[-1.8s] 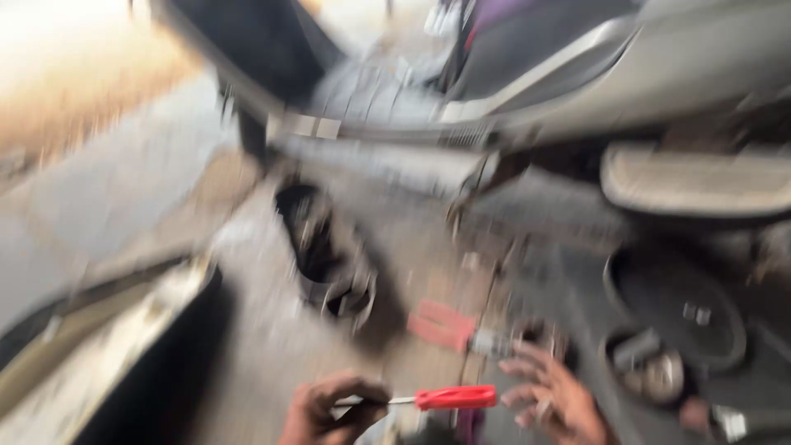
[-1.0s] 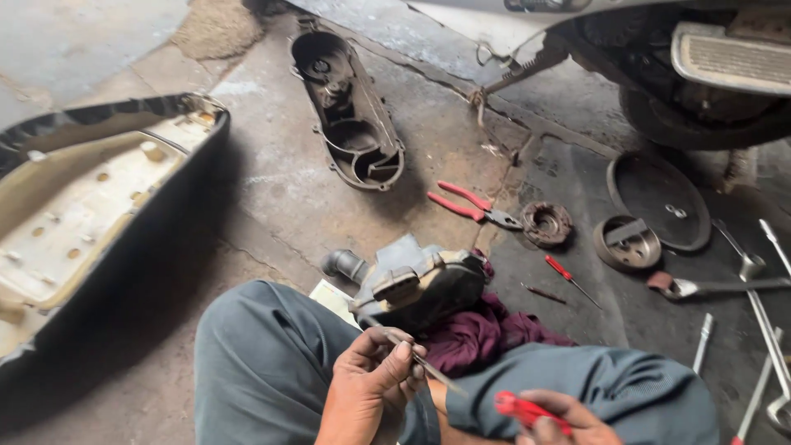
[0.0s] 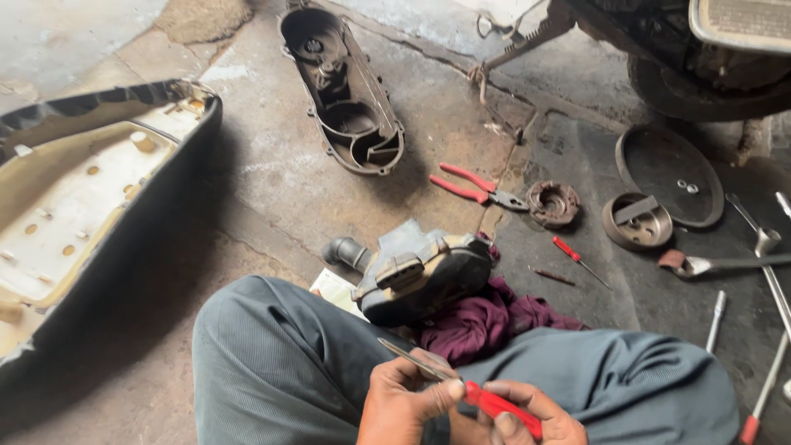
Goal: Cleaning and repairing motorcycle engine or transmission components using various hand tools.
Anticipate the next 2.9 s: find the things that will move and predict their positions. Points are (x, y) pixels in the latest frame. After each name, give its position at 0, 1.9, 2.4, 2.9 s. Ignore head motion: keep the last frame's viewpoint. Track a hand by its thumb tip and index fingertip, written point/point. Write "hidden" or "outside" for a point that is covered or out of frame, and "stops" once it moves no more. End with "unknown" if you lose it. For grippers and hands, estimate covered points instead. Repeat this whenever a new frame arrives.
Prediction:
large red-handled screwdriver: (470, 391) hidden hidden (530, 328)
black and grey air filter box: (421, 274) (431, 284) (436, 282) (443, 282)
left hand: (460, 387)/(452, 375) (463, 248)/(452, 228) (467, 247)/(457, 229) (470, 251)/(457, 237)

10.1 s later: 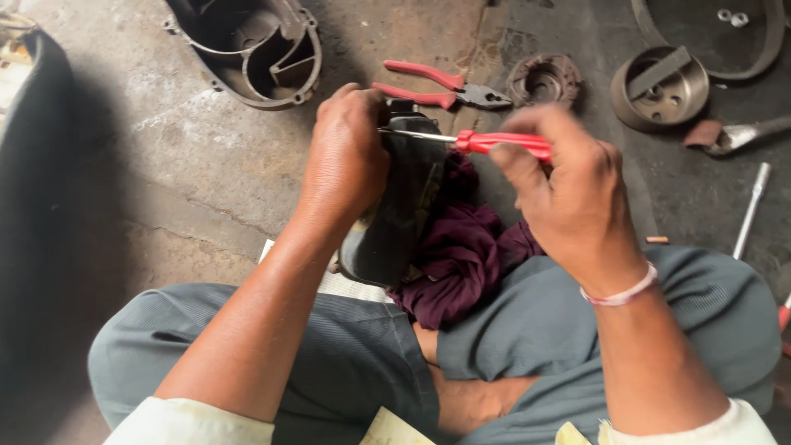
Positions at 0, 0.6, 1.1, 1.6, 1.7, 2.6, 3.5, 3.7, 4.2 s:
large red-handled screwdriver: (467, 141) (689, 60) (691, 68) (666, 67) (638, 73) (556, 120) (545, 120) (540, 124) (532, 123)
black and grey air filter box: (393, 198) (412, 209) (407, 193) (406, 210) (399, 196) (402, 210) stops
left hand: (375, 129)/(381, 122) (413, 135)/(410, 123) (521, 155)/(538, 113) (388, 179)/(373, 175) (372, 151)/(364, 153) (356, 142)/(362, 161) (359, 144)/(360, 163) (361, 144)/(359, 165) (388, 154)/(362, 160)
right hand: (495, 152)/(504, 130) (719, 86)/(740, 77) (717, 91)/(728, 88) (726, 87)/(712, 90) (714, 91)/(700, 96) (586, 105)/(628, 85) (567, 103)/(615, 76) (562, 97)/(584, 83) (634, 38)/(605, 121)

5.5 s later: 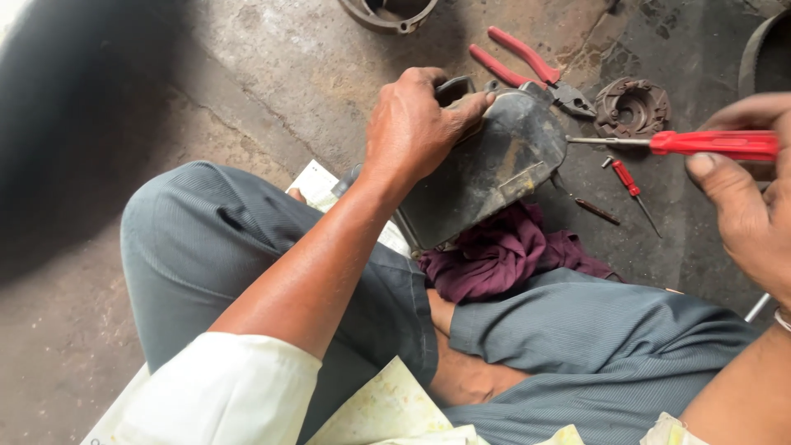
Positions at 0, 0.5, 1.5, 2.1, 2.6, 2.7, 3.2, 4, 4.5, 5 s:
large red-handled screwdriver: (664, 143) (662, 142) (680, 134) (683, 138) (692, 135) (688, 130) (690, 123) (709, 117) (696, 122) (683, 133)
left hand: (490, 97)/(447, 83) (484, 94)/(447, 85) (491, 88)/(456, 93) (493, 90)/(458, 84) (494, 91)/(462, 94) (491, 90)/(460, 95) (493, 86)/(458, 84) (485, 86)/(454, 84) (481, 87)/(452, 92) (495, 84)/(465, 88)
right hand: (697, 149)/(717, 149) (705, 134)/(730, 141) (711, 126)/(754, 114) (733, 125)/(763, 127) (728, 123)/(773, 110) (721, 132)/(749, 120) (716, 132)/(746, 114) (693, 128)/(766, 86) (715, 125)/(749, 105) (715, 140)/(752, 109)

